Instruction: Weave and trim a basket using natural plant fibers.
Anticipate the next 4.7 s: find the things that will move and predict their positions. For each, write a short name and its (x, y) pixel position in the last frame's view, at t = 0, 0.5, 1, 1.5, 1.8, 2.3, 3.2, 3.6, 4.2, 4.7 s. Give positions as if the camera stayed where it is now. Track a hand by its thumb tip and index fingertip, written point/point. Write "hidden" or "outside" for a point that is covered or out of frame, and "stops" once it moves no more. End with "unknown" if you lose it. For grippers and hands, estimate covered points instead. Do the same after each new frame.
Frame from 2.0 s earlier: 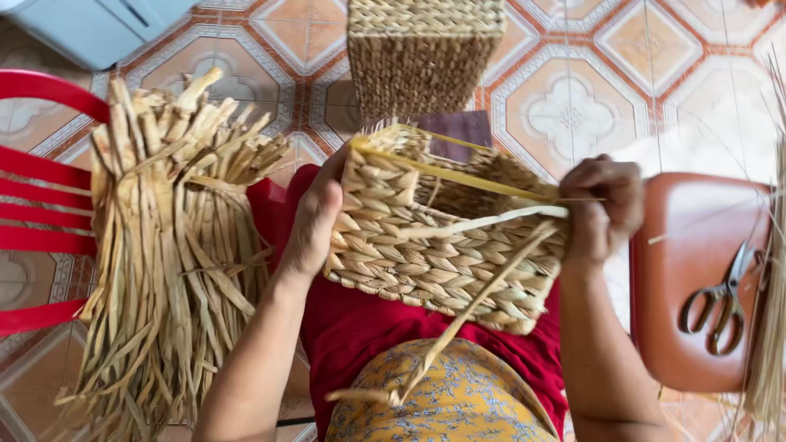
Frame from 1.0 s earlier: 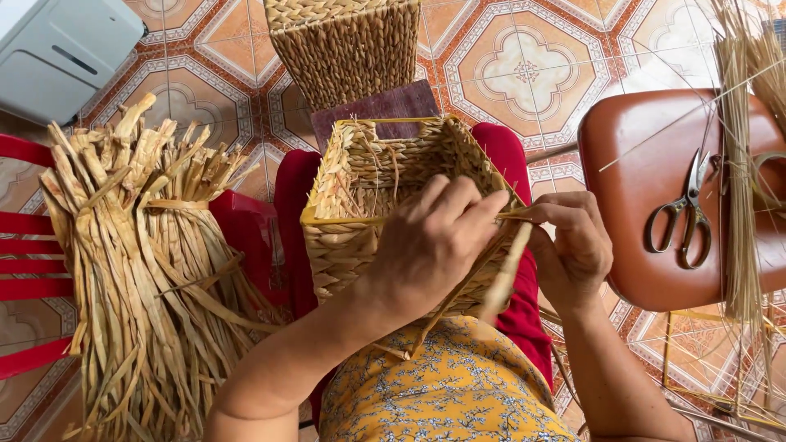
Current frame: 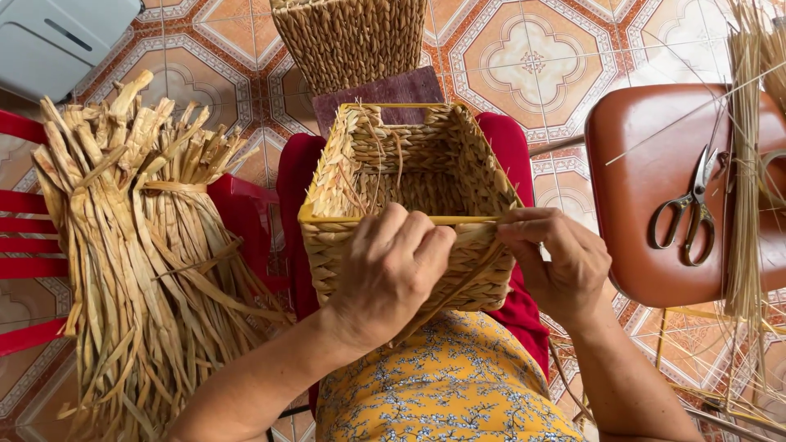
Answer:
long dried fiber strand: (461, 285) (486, 243) (390, 235) (393, 184) (390, 162) (391, 156) (412, 256) (461, 294) (485, 259) (469, 246)
left hand: (442, 238)/(441, 235) (464, 251)/(462, 245) (425, 355)/(447, 353) (466, 249)/(473, 224) (471, 239)/(478, 208) (467, 232)/(478, 205) (473, 223)/(483, 202) (476, 227)/(478, 208) (487, 252)/(482, 234) (460, 240)/(455, 224)
right hand: (506, 229)/(511, 229) (581, 225)/(578, 227) (497, 223)/(497, 211) (503, 218)/(506, 209) (508, 212)/(508, 205) (504, 219)/(498, 204) (555, 141)/(548, 135) (489, 203)/(477, 202) (481, 172)/(473, 181) (477, 201)/(452, 204)

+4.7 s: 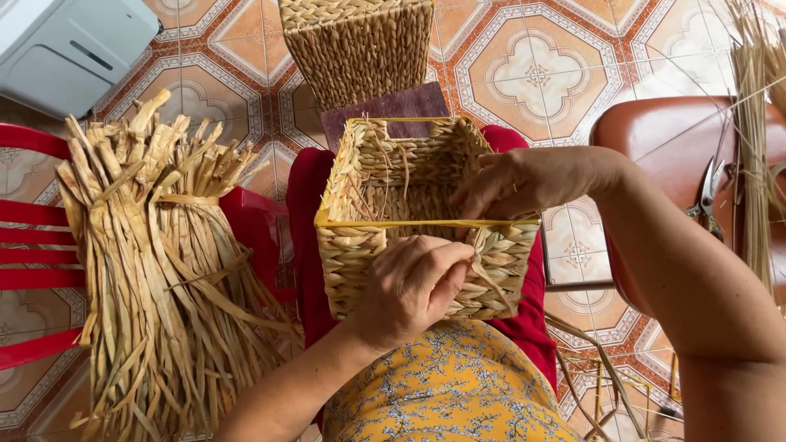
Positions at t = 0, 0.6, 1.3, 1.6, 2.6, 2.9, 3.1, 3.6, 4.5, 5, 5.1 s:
woven basket with yellow wire rim: (425, 219) (432, 220) (420, 220) (423, 241) (429, 224) (430, 223) stops
long dried fiber strand: (479, 270) (447, 240) (394, 253) (571, 304) (496, 287) (488, 280) (484, 277) (488, 280) (503, 283) (482, 164) (487, 152)
left hand: (470, 264)/(465, 250) (446, 257)/(435, 234) (331, 285)/(325, 298) (541, 270)/(543, 236) (492, 251)/(486, 230) (489, 229)/(488, 222) (491, 233)/(489, 224) (485, 239)/(489, 227) (500, 233)/(495, 216) (492, 237)/(505, 229) (488, 234)/(503, 225)
right hand: (487, 222)/(462, 225) (459, 232)/(444, 239) (537, 257)/(535, 227) (581, 338)/(557, 314) (523, 268)/(540, 241) (514, 265)/(509, 236) (512, 275)/(502, 239) (511, 253)/(519, 240) (539, 169)/(524, 157) (474, 129)/(473, 124) (495, 92)/(494, 98)

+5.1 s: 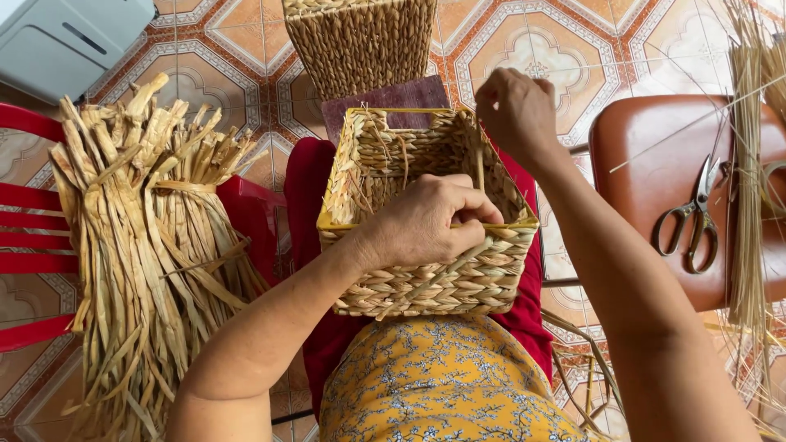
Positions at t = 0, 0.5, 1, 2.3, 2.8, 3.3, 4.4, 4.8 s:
long dried fiber strand: (479, 153) (503, 175) (489, 199) (477, 197) (478, 208) (479, 205) (494, 215) (501, 208)
left hand: (479, 230)/(494, 221) (478, 277)/(480, 236) (456, 247)/(469, 223) (470, 254)/(486, 222) (475, 268)/(489, 241) (476, 268)/(493, 238) (490, 283)/(500, 262) (494, 281)/(503, 262)
right hand: (486, 95)/(485, 101) (534, 152)/(528, 146) (468, 178)/(453, 178) (489, 179)/(493, 167) (490, 198)/(480, 194) (489, 206)/(476, 194) (497, 240)/(474, 221) (502, 240)/(514, 242)

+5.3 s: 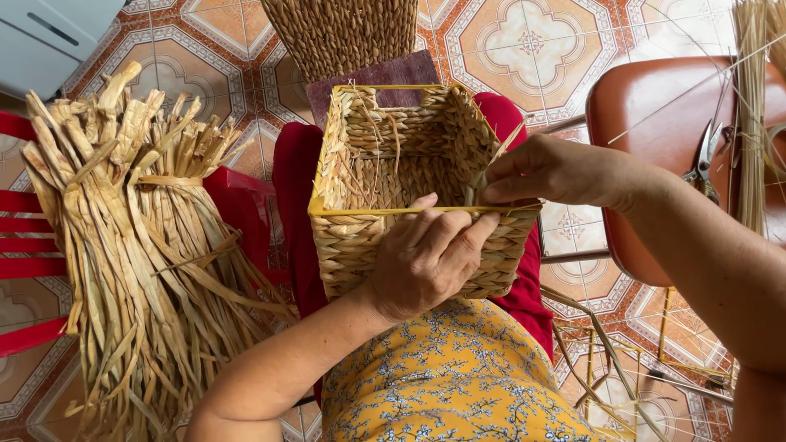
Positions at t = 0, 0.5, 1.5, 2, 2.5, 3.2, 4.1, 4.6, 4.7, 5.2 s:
long dried fiber strand: (494, 160) (503, 155) (506, 143) stops
left hand: (477, 243)/(492, 217) (484, 249)/(494, 223) (486, 221)/(470, 213) (470, 221)/(473, 201) (512, 233)/(500, 203) (501, 226)/(493, 207) (494, 202)/(497, 200) (487, 209)/(504, 207) (483, 203)/(499, 197) (486, 203)/(497, 196)
right hand: (490, 202)/(491, 210) (498, 200)/(487, 203) (495, 231)/(487, 204) (507, 242)/(510, 228) (532, 251)/(542, 234) (523, 230)/(532, 215) (511, 221)/(516, 208) (516, 252)/(506, 211) (511, 251)/(501, 208) (503, 260)/(496, 217)

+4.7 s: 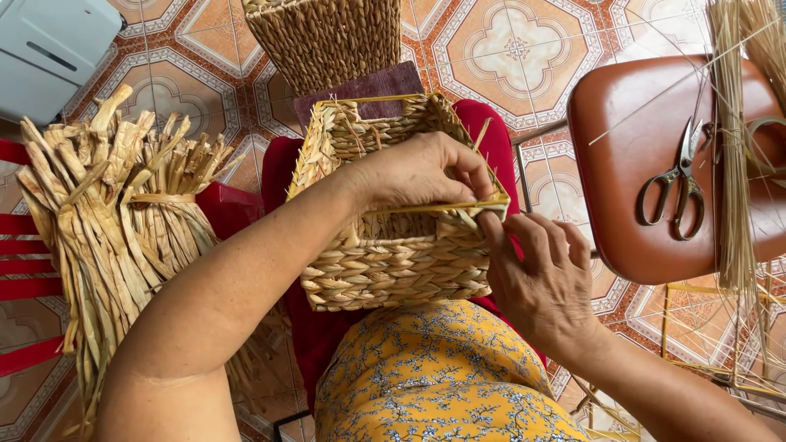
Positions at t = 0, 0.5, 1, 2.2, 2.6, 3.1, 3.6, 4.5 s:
woven basket with yellow wire rim: (397, 204) (394, 204) (393, 202) (386, 206) (387, 206) (388, 209) (384, 209) (381, 214)
metal scissors: (678, 178) (678, 178) (678, 178) (678, 178) (672, 175) (674, 190) (619, 251) (574, 226)
long dried fiber strand: (480, 138) (480, 138) (480, 138) (480, 138) (480, 138) hidden hidden (420, 184)
left hand: (470, 208)/(486, 202) (472, 208)/(483, 201) (471, 178)/(469, 179) (465, 209)/(482, 201) (471, 198)/(474, 194) (501, 221)/(479, 199) (484, 193)/(472, 180) (444, 122)/(443, 83)
right hand: (499, 255)/(486, 213) (492, 264)/(481, 222) (517, 228)/(506, 210) (596, 151)/(588, 135) (668, 210)/(696, 199) (665, 210)/(698, 197) (627, 264)/(627, 210) (568, 262)/(575, 202)

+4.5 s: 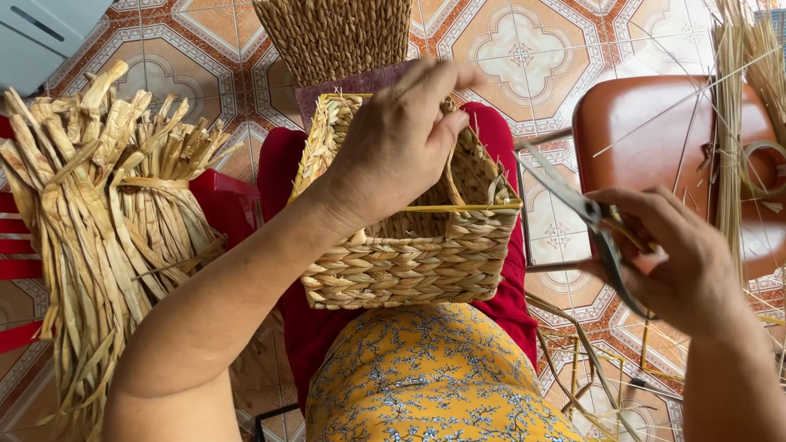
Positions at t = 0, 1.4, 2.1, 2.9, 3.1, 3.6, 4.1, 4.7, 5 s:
woven basket with yellow wire rim: (403, 203) (410, 205) (412, 50) (390, 98) (389, 91) (390, 68) (387, 78) (388, 57) (388, 57)
metal scissors: (596, 223) (488, 273) (535, 163) (522, 173) (512, 161) (501, 172) (536, 178) (502, 173) (510, 155)
long dried fiber strand: (450, 172) hidden (460, 105) (443, 181) (438, 137) (425, 102) (468, 122) (450, 107) (305, 34)
left hand: (474, 113)/(476, 73) (477, 165)/(480, 164) (395, 136)/(405, 121) (438, 168)/(420, 185) (448, 162)/(442, 172) (443, 137)/(443, 142) (463, 169)/(456, 173) (454, 147)/(448, 151) (335, 68)/(330, 69)
right hand: (579, 262)/(590, 203) (495, 288)/(496, 231) (503, 195)/(530, 165) (536, 217)/(527, 180) (524, 200)/(514, 170) (522, 199)/(508, 182) (554, 213)/(550, 188) (517, 204)/(513, 179) (510, 187)/(516, 169)

